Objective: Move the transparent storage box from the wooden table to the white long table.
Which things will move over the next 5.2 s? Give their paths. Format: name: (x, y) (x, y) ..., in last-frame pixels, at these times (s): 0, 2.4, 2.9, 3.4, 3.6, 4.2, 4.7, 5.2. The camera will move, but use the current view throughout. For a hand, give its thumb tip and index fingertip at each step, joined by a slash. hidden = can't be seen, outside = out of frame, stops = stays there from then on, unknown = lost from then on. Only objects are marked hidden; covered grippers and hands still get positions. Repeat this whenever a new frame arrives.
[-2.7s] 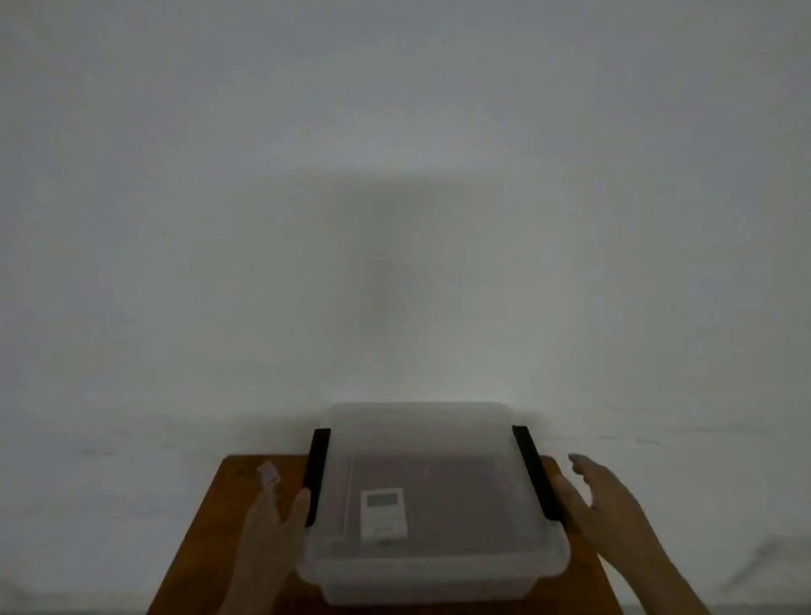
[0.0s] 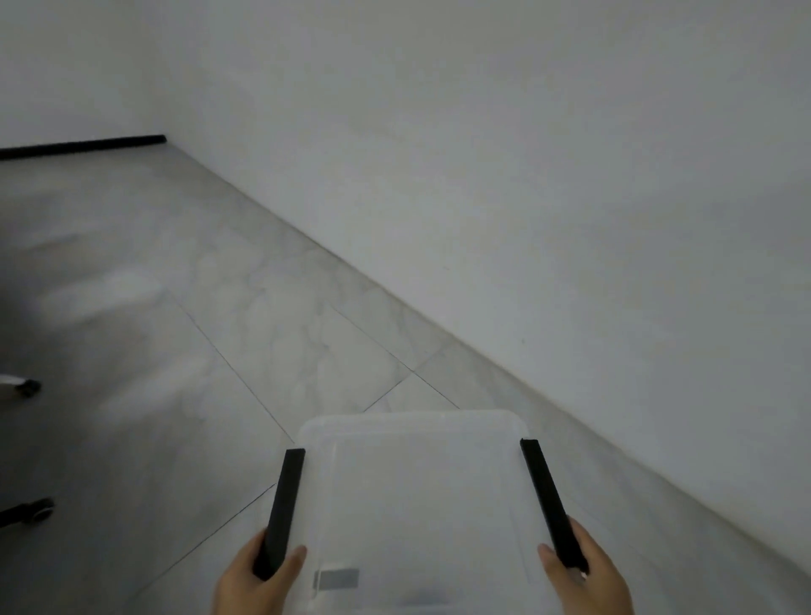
transparent storage box with black latches: (421, 539) hidden hidden (8, 69) outside outside outside outside
transparent plastic lid: (421, 520) hidden hidden (8, 70) outside outside outside outside
small white remote control: (336, 591) hidden hidden outside outside outside outside outside

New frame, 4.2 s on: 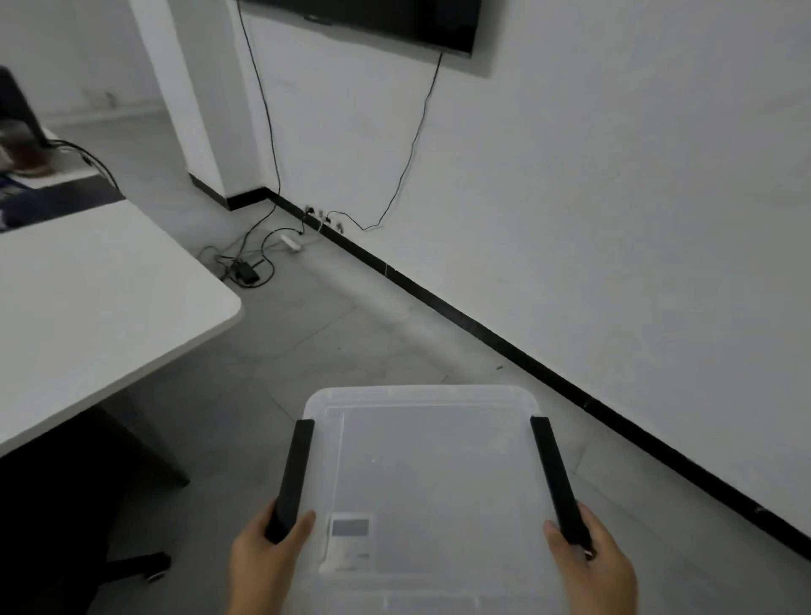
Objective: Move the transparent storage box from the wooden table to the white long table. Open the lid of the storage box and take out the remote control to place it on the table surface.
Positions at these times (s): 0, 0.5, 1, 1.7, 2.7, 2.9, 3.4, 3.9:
transparent storage box with black latches: (426, 507) (256, 351) (67, 290) (8, 267) stops
transparent plastic lid: (426, 488) (248, 339) (59, 280) (5, 263) (5, 263) (5, 263) (5, 263) (14, 269)
small white remote control: (348, 543) (215, 439) (46, 386) hidden outside stops
left hand: (314, 514)/(293, 498) (162, 427)/(129, 436) outside outside outside outside outside outside
right hand: (540, 527)/(563, 500) (335, 322)/(342, 304) (176, 273)/(188, 260) (114, 248)/(140, 239) (9, 248)/(44, 249) (36, 271)/(72, 289) (10, 229)/(35, 243) (122, 251)/(139, 251)

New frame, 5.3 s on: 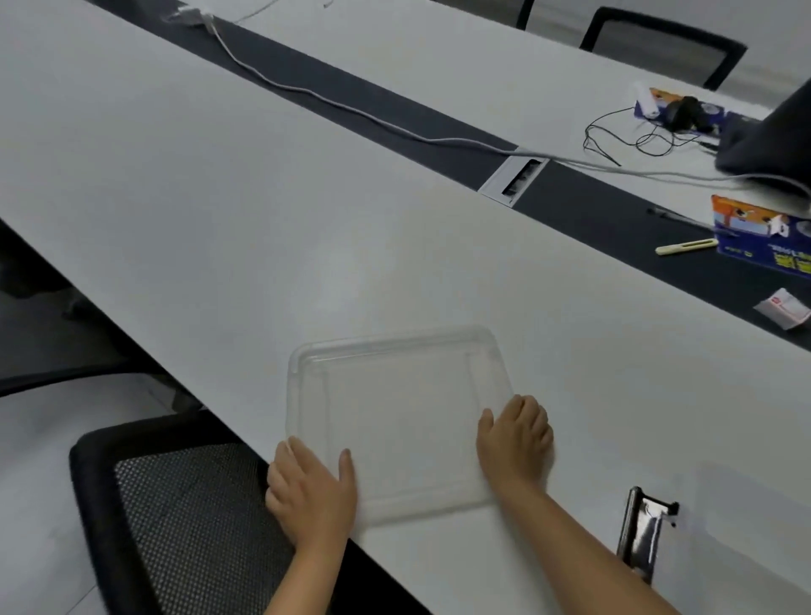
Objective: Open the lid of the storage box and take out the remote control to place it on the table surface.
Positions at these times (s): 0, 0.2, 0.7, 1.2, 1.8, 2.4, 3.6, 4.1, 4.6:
small white remote control: outside outside outside outside outside outside outside outside (777, 348)
left hand: (352, 467)/(297, 455) (350, 455)/(295, 437) (794, 562)/(698, 463) (700, 545)/(692, 482) outside outside outside (771, 487)/(784, 471) (764, 492)/(777, 495)
right hand: (479, 431)/(494, 443) (487, 414)/(519, 402) outside outside outside outside outside outside (795, 352)/(789, 356)

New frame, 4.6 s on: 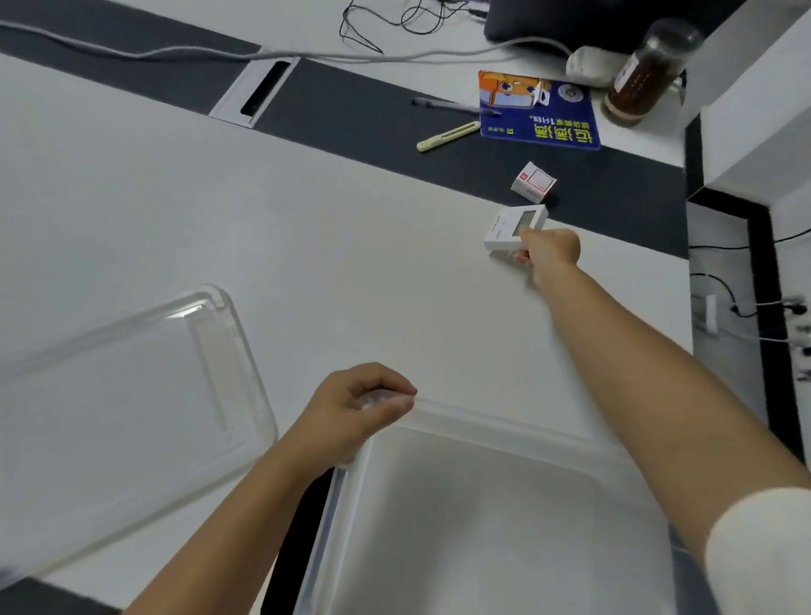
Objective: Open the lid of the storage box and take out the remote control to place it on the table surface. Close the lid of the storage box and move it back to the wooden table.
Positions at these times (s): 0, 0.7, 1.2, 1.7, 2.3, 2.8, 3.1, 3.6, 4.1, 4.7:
transparent plastic lid: (114, 431) (114, 431) (110, 434) (209, 328) outside (528, 593) (526, 569) stops
left hand: (412, 402)/(418, 402) (221, 364)/(214, 342) (4, 501)/outside (56, 408)/(20, 395) (349, 525)/(293, 600) (347, 512)/(304, 596) (458, 501)/(402, 444) (580, 604)/(513, 460) (535, 552)/(480, 496) (355, 494)/(308, 422)
right hand: (521, 230)/(524, 234) (369, 274)/(394, 259) (190, 372)/(232, 339) (332, 238)/(361, 230) (723, 591)/(718, 588) (708, 571)/(708, 552) (681, 564)/(730, 538) (669, 614)/(722, 603) (673, 609)/(721, 598) outside/(560, 476)

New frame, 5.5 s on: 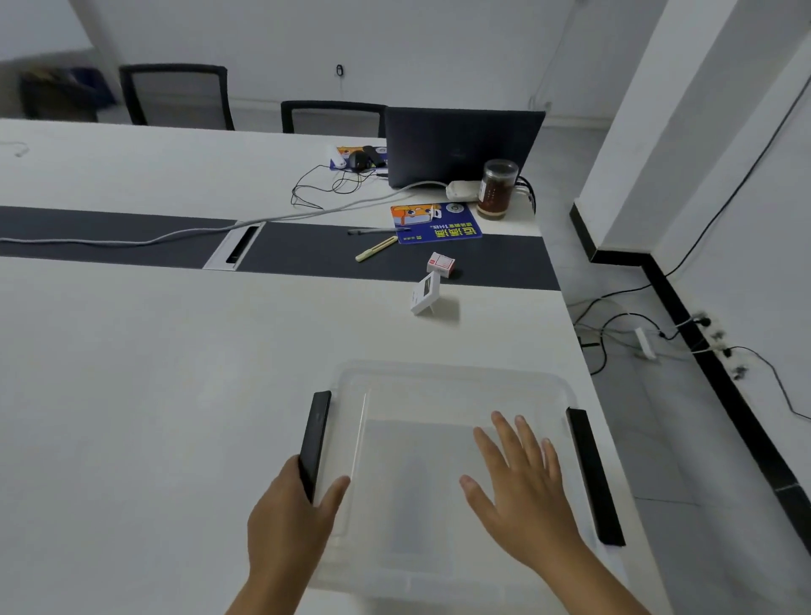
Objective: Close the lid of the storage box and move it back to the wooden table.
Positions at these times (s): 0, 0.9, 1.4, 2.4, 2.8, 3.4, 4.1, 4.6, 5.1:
transparent storage box with black latches: (454, 492) (447, 485) (376, 613) hidden hidden hidden hidden hidden hidden
transparent plastic lid: (454, 476) (447, 466) (363, 601) hidden hidden hidden hidden hidden hidden
left hand: (342, 470)/(315, 481) (345, 471)/(320, 430) outside unknown
right hand: (469, 464)/(477, 464) (558, 506)/(587, 473) (471, 504)/(464, 437) unknown

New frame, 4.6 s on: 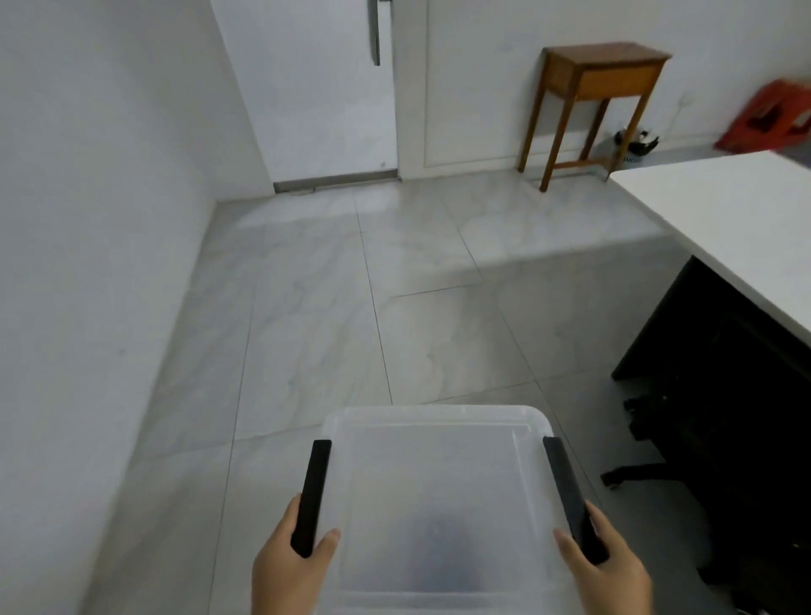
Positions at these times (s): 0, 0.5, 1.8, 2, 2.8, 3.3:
transparent storage box with black latches: (438, 527) (438, 249) (524, 98) (547, 79) (648, 57) (651, 25)
transparent plastic lid: (438, 510) (438, 244) (525, 96) (549, 77) (650, 55) (652, 23)
left hand: (340, 533)/(306, 490) (384, 252)/(363, 242) (499, 92)/(492, 91) (525, 72)/(520, 70) (628, 51)/(622, 51) (629, 23)/(622, 24)
right hand: (544, 534)/(567, 502) (494, 249)/(507, 243) (550, 99)/(561, 103) (571, 84)/(583, 87) (674, 58)/(686, 60) (679, 23)/(687, 22)

